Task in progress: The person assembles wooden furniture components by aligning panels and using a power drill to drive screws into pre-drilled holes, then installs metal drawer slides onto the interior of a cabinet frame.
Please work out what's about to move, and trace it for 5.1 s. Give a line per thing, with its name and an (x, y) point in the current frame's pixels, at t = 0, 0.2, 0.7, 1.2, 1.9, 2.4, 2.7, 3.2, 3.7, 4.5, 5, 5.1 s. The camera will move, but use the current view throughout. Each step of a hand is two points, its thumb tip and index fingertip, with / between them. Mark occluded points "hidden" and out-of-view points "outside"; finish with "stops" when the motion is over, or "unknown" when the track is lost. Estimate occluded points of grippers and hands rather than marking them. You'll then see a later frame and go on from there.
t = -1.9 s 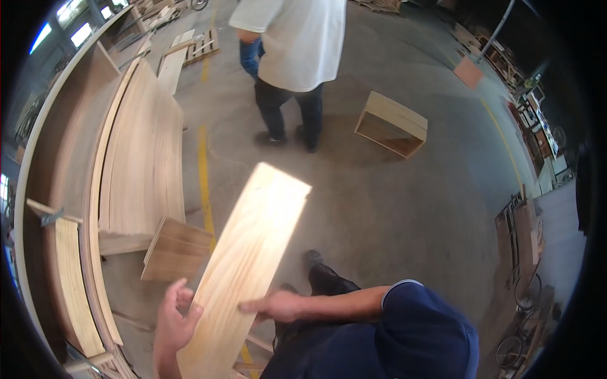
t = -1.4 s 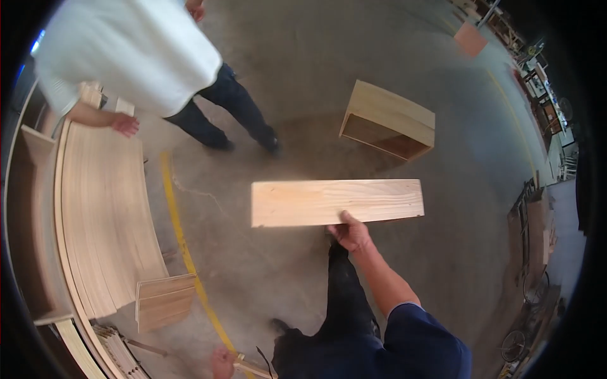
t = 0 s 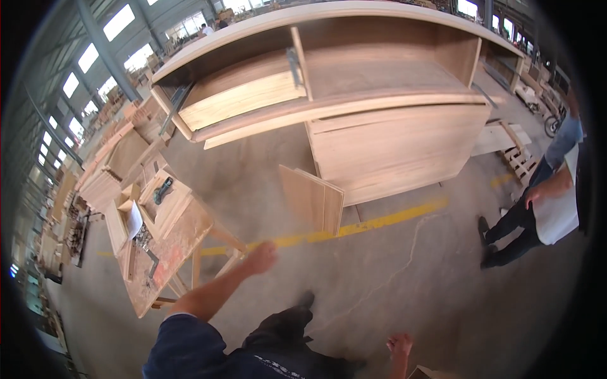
wooden drawer frame: (242, 99) (242, 99) (245, 101) (241, 101) (240, 136) (232, 194) (235, 244) (153, 250) (153, 247) (152, 251) (139, 240) (140, 238)
thin plywood drawer bottom panel: hidden hidden hidden (243, 116) (239, 155) (227, 209) (205, 230) (170, 264) (154, 250) (152, 251) (137, 239) (138, 237)
left hand: (275, 258)/(273, 255) (248, 167)/(240, 150) (247, 103)/(235, 96) (242, 136)/(229, 133) (235, 167)/(222, 165) (216, 224)/(213, 219) (183, 243)/(180, 234) (123, 248)/(134, 261) (134, 245)/(140, 244) (139, 249)/(140, 253) (130, 244)/(135, 247) (129, 249)/(133, 245)
right hand: (399, 333)/(401, 332) (366, 311)/(367, 309) (354, 257)/(354, 260) (293, 159)/(294, 162) (304, 173)/(290, 169) (342, 233)/(331, 219) (308, 250)/(296, 242) (194, 259)/(185, 262) (175, 248)/(167, 262) (166, 192)/(167, 194) (169, 196)/(163, 194) (170, 196)/(161, 193)

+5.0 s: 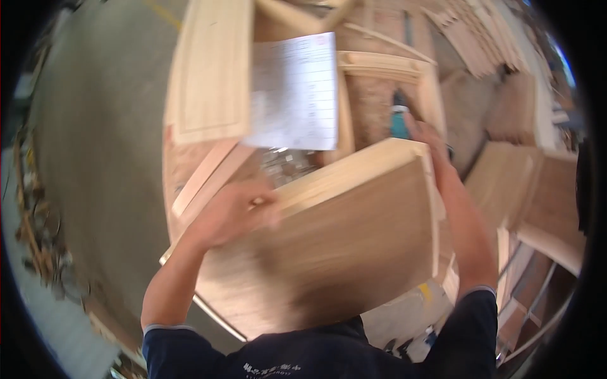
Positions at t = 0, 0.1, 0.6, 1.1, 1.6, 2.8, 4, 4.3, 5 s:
wooden drawer frame: (318, 227) (325, 227) (324, 240) (331, 241) (322, 233) (330, 230) (300, 244) (299, 241) (307, 240)
thin plywood drawer bottom panel: (327, 246) (332, 248) (327, 247) (329, 246) (320, 239) (325, 235) (300, 248) (299, 245) (306, 244)
teal cordless drill: (402, 121) (401, 121) (489, 221) (427, 341) (420, 338) (422, 323) (283, 377) (281, 377) (266, 376)
left hand: (281, 218)/(275, 199) (280, 242)/(276, 199) (277, 222)/(268, 208) (386, 281)/(392, 278) (397, 288)/(403, 284) (394, 275)/(407, 269) (271, 329)/(272, 331) (270, 328)/(270, 330) (261, 327)/(261, 329)
right hand: (412, 140)/(407, 116) (412, 142)/(407, 110) (472, 233)/(481, 214) (414, 350)/(433, 329) (408, 345)/(427, 326) (410, 333)/(411, 324) outside/(292, 369) outside/(290, 370) outside/(276, 370)

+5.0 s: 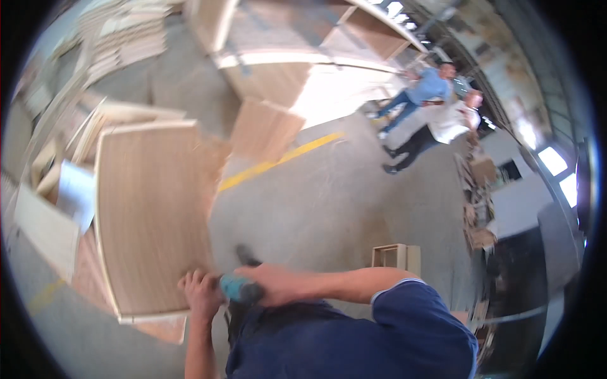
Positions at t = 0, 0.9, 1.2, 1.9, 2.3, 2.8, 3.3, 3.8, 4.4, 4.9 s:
wooden drawer frame: (154, 218) (161, 225) (157, 216) (150, 209) (149, 210) (153, 213) (153, 213) (150, 205) (154, 209) (252, 145)
thin plywood drawer bottom panel: (156, 220) (163, 226) (160, 216) (152, 210) (152, 210) (157, 212) (157, 212) (152, 205) (172, 205) (253, 225)
teal cordless drill: (241, 289) (254, 277) (250, 272) (243, 275) (249, 269) (186, 118) (129, 120) (120, 132) stops
left hand: (217, 282)/(216, 282) (221, 275)/(218, 274) (226, 274)/(223, 273) (219, 272)/(219, 269) (218, 270)/(215, 270) (145, 228)/(152, 231) (42, 166)/(47, 165) (111, 225)/(117, 218) (131, 224)/(111, 196) (177, 216)/(133, 153)
right hand: (254, 294)/(240, 278) (263, 287)/(240, 265) (262, 284)/(242, 263) (255, 283)/(237, 269) (261, 279)/(239, 262) (188, 135)/(179, 126) (133, 124)/(124, 115) (146, 114)/(143, 108) (231, 200)/(220, 208) (294, 222)/(277, 225)

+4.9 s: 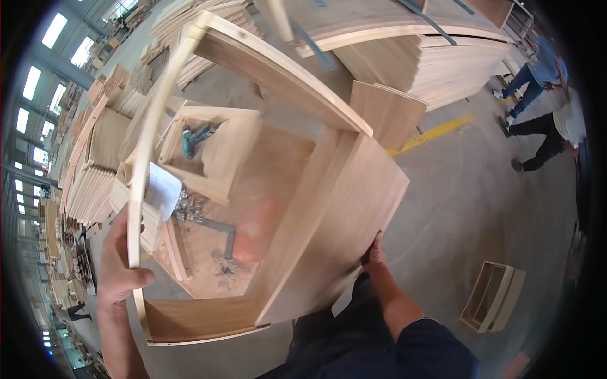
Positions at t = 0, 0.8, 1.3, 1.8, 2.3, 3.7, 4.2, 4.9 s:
wooden drawer frame: (242, 189) (362, 200) (336, 200) (340, 201) (352, 175) (496, 259) (483, 284) hidden
thin plywood drawer bottom panel: (337, 227) (451, 184) (370, 134) (367, 119) (374, 120) stops
left hand: (154, 276)/(139, 204) (303, 261)/(279, 221) (314, 258)/(289, 221) (335, 249)/(310, 223) (350, 238)/(315, 208) (423, 255)/(421, 247) (461, 251)/(454, 242) (446, 228)/(437, 220)
right hand: (381, 231)/(366, 229) (461, 179)/(463, 186) (402, 153)/(401, 151) (388, 130)/(389, 128) (403, 137)/(402, 141) (477, 282)/(473, 275) (473, 302)/(471, 298) (492, 216)/(492, 219)

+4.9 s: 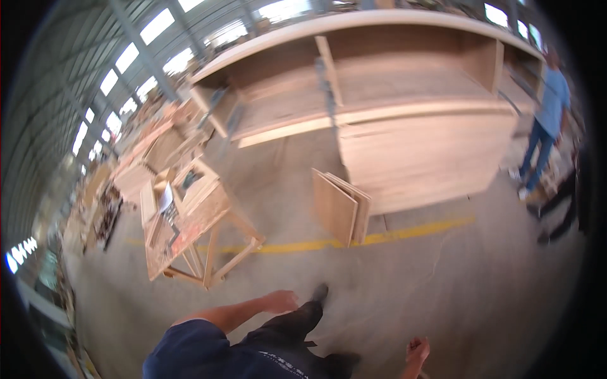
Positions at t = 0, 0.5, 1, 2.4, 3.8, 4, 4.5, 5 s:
teal cordless drill: (191, 178) (191, 178) (191, 178) (204, 176) (240, 92) (239, 92) (237, 92) (235, 87)
left hand: (297, 308)/(299, 299) (263, 244)/(264, 242) (189, 203)/(191, 205) (196, 190)/(201, 191) (213, 112)/(212, 113) stops
right hand: (425, 338)/(421, 341) (365, 273)/(365, 277) (334, 243)/(335, 248) (241, 192)/(246, 195) (235, 100)/(236, 103) (233, 100)/(234, 103) stops

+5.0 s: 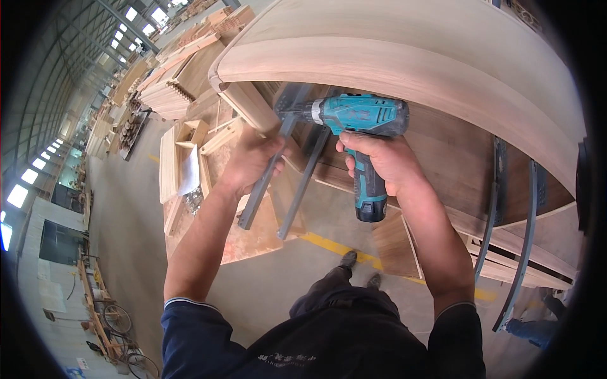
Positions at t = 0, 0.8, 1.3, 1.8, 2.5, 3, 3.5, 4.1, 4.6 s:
teal cordless drill: (362, 118) (387, 139) (365, 140) (358, 141) (362, 138) (362, 141) (395, 149) (379, 92) (382, 99)
grey metal drawer slide: (273, 153) (296, 103) (295, 102) (295, 102) (295, 102) (294, 100) (296, 99) (299, 92) (296, 92)
left hand: (282, 141)/(276, 130) (295, 128)/(264, 116) (297, 122)/(282, 122) (299, 131)/(277, 121) (297, 134)/(279, 125) (276, 119)/(290, 120) (284, 123)/(291, 122) (284, 112)/(297, 105) (283, 111)/(296, 99)
right hand: (343, 137)/(342, 135) (375, 152)/(370, 148) (352, 160)/(350, 154) (342, 160)/(341, 156) (348, 153)/(345, 151) (350, 160)/(347, 156) (386, 167)/(382, 157) (369, 82)/(366, 84) (371, 68)/(369, 70)

